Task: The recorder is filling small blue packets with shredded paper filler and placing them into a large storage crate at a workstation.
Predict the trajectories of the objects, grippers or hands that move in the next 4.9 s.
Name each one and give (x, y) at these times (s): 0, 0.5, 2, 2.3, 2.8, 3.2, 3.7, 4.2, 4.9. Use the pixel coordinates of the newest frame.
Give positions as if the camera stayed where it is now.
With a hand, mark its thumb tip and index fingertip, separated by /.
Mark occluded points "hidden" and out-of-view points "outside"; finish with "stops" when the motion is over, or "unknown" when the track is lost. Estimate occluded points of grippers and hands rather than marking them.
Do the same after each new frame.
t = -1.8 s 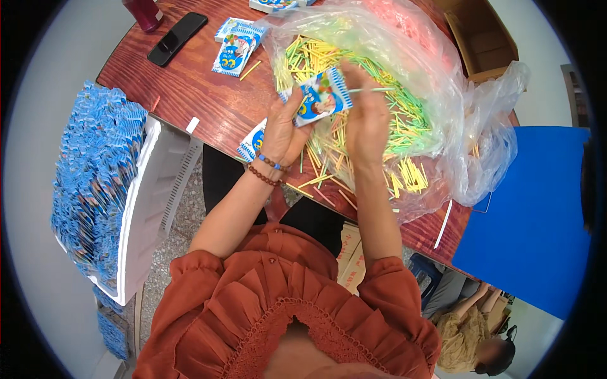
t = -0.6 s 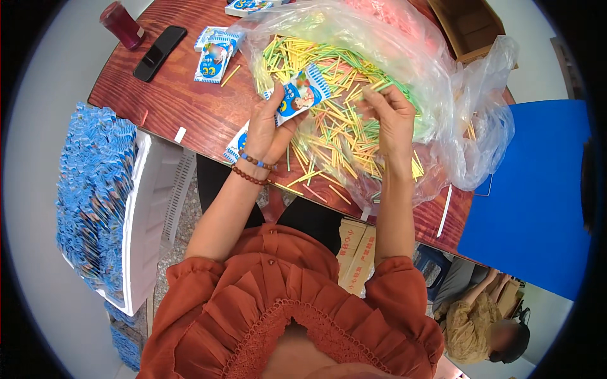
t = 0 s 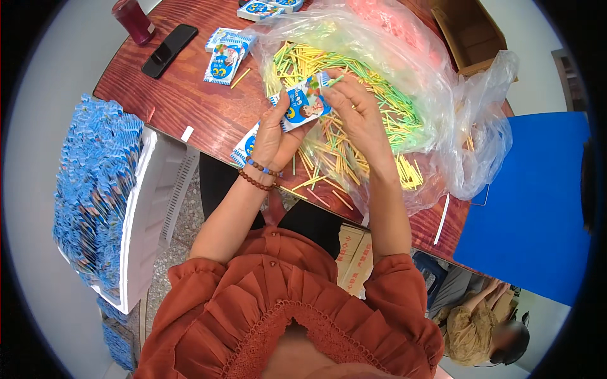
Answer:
blue and white printed packet: (303, 102) (264, 90) (225, 69) stops
blue and white printed packet: (245, 147) (245, 147) (245, 147) (245, 147) (274, 143) (264, 128) (274, 118) (299, 126) (316, 136)
few yellow and green sticks: (335, 81) (301, 93) hidden hidden hidden hidden hidden hidden hidden
left hand: (283, 92)/(300, 88) (234, 88)/(262, 78) (238, 86)/(227, 88) (293, 79)/(280, 72) (252, 143)/(235, 140) (244, 130)/(239, 127) (251, 124)/(246, 121) (259, 116)/(260, 116) (270, 124)/(275, 122)
right hand: (326, 95)/(321, 91) (279, 95)/(274, 80) (328, 173)/(322, 162) (319, 181)/(316, 174) (334, 157)/(334, 152) (323, 128)/(328, 120) (288, 116)/(286, 113) (292, 123)/(288, 121) (302, 129)/(297, 126)

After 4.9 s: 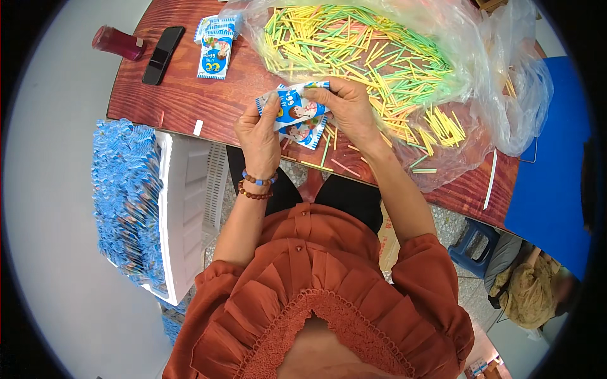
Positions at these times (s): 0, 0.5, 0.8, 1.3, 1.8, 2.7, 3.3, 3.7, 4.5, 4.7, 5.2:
blue and white printed packet: (294, 104) (298, 99) (309, 106) (304, 103) (294, 100) (308, 84) (326, 78) (329, 77) (333, 49) (333, 43) (282, 38)
bunch of yellow and green sticks: hidden hidden hidden hidden hidden (384, 42) (412, 45) (387, 51) hidden hidden hidden
left hand: (272, 98)/(279, 95) (269, 93)/(289, 94) (277, 93)/(299, 103) (271, 97)/(289, 102) (261, 98)/(280, 104) (282, 84)/(301, 88) (294, 74)/(314, 80) (299, 69)/(321, 72) (303, 48)/(318, 41) (306, 45)/(322, 36) (268, 47)/(290, 30)
right hand: (308, 95)/(303, 93) (323, 113)/(317, 96) (324, 127)/(313, 113) (406, 88)/(387, 71) (409, 90)/(391, 70) (375, 49)/(368, 52) (411, 38)/(393, 32) (377, 50)/(346, 41) (369, 41)/(379, 16) (357, 50)/(369, 27) (309, 43)/(310, 38)

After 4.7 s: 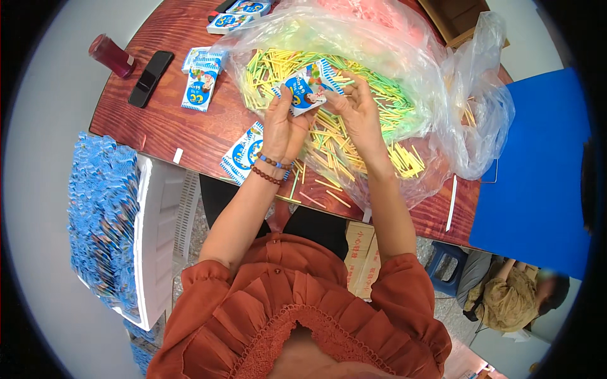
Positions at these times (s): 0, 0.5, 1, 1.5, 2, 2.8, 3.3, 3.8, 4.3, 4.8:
blue and white printed packet: (309, 87) (268, 81) (203, 89) (200, 93) stops
blue and white printed packet: (260, 153) (260, 153) (260, 153) (263, 155) (262, 140) (260, 140) (256, 134) (254, 133) (254, 132) (274, 118)
bunch of yellow and green sticks: hidden hidden hidden hidden hidden hidden hidden hidden (330, 65) (350, 80)
left hand: (285, 86)/(299, 78) (252, 85)/(272, 71) (201, 117)/(198, 112) (267, 152)/(247, 131) (249, 134)/(237, 132) (238, 131)/(249, 133) (230, 129)/(245, 133) (231, 130)/(244, 132) (231, 128)/(245, 129) (249, 116)/(265, 116)
right hand: (329, 94)/(341, 72) (289, 87)/(290, 81) (215, 78)/(225, 83) (283, 139)/(287, 133) (278, 134)/(281, 127) (279, 133)/(277, 140) (317, 90)/(306, 73) (322, 85)/(313, 78) (322, 71)/(326, 65) (353, 74)/(338, 69)

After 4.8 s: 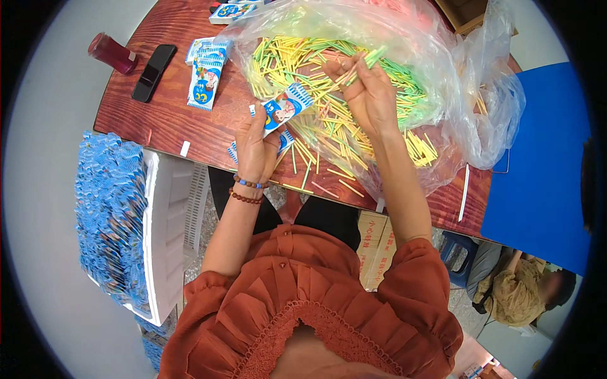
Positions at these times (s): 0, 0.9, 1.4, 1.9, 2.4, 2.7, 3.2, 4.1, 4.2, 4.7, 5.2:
blue and white printed packet: (283, 107) (295, 106) (290, 92) (253, 94) (258, 100) (262, 100) (268, 99) (239, 92) (235, 93) (209, 89) (188, 88)
bunch of yellow and green sticks: (360, 66) (339, 85) hidden hidden hidden hidden hidden hidden hidden hidden hidden
few yellow sticks: hidden hidden hidden hidden hidden (340, 67) (319, 56) (251, 56) (242, 58) hidden hidden
left hand: (257, 107)/(273, 105) (272, 102)/(289, 93) (271, 94)/(284, 81) (233, 99)/(249, 89) (237, 103)/(252, 95) (241, 102)/(256, 94) (245, 100)/(261, 92) (222, 99)/(231, 85) (216, 98)/(226, 84) (193, 101)/(205, 82) (179, 103)/(187, 86)
right hand: (363, 60)/(347, 55) (328, 83)/(315, 68) (295, 99)/(300, 63) (330, 62)/(325, 54) (317, 76)/(314, 73) (336, 74)/(332, 68) (321, 60)/(313, 56) (250, 64)/(244, 60) (241, 68)/(232, 61) (219, 56)/(215, 55) (210, 82)/(205, 79)

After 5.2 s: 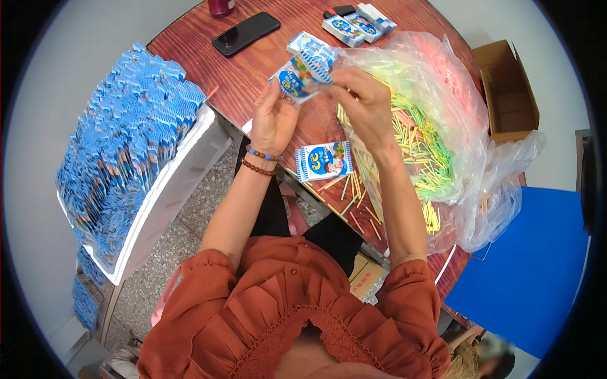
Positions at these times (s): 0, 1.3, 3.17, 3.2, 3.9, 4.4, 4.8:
blue and white printed packet: (304, 73) (291, 75) stops
blue and white printed packet: (323, 161) (315, 140) (324, 144) (323, 144) (320, 145) (323, 146) (325, 146)
left hand: (276, 77)/(291, 67) (316, 136)/(312, 127) (324, 129)/(333, 140) (323, 130)/(332, 139) (322, 129)/(328, 138) (323, 130)/(328, 140) (326, 133)/(331, 140)
right hand: (331, 84)/(327, 77) (346, 136)/(343, 130) (416, 151)/(418, 138) (416, 151)/(419, 136) (396, 134)/(395, 116) (396, 128)/(398, 117) (409, 121)/(402, 117)

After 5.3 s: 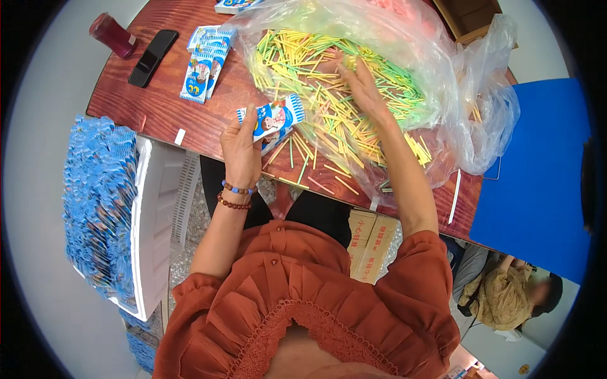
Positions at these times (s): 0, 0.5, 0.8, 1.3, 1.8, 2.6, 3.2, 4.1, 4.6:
blue and white printed packet: (273, 117) (297, 102) (293, 103) (282, 103) (285, 99) (307, 74) (294, 73) (258, 64) (195, 86)
bunch of yellow, green and pink sticks: (350, 63) (374, 72) (352, 83) (339, 88) (332, 79) (337, 61) (320, 53) hidden hidden
left hand: (250, 108)/(263, 113) (270, 96)/(284, 101) (265, 97)/(283, 98) (255, 97)/(271, 95) (259, 91)/(274, 87) (280, 73)/(295, 66) (267, 72)/(284, 65) (233, 75)/(250, 61) (172, 102)/(173, 92)
right hand: (341, 68)/(340, 60) (382, 61)/(368, 55) (364, 71)/(348, 63) (335, 80)/(321, 65) (324, 72)/(306, 58) (354, 35)/(325, 26) (332, 26)/(309, 17) (307, 51)/(294, 53) (205, 73)/(217, 77)

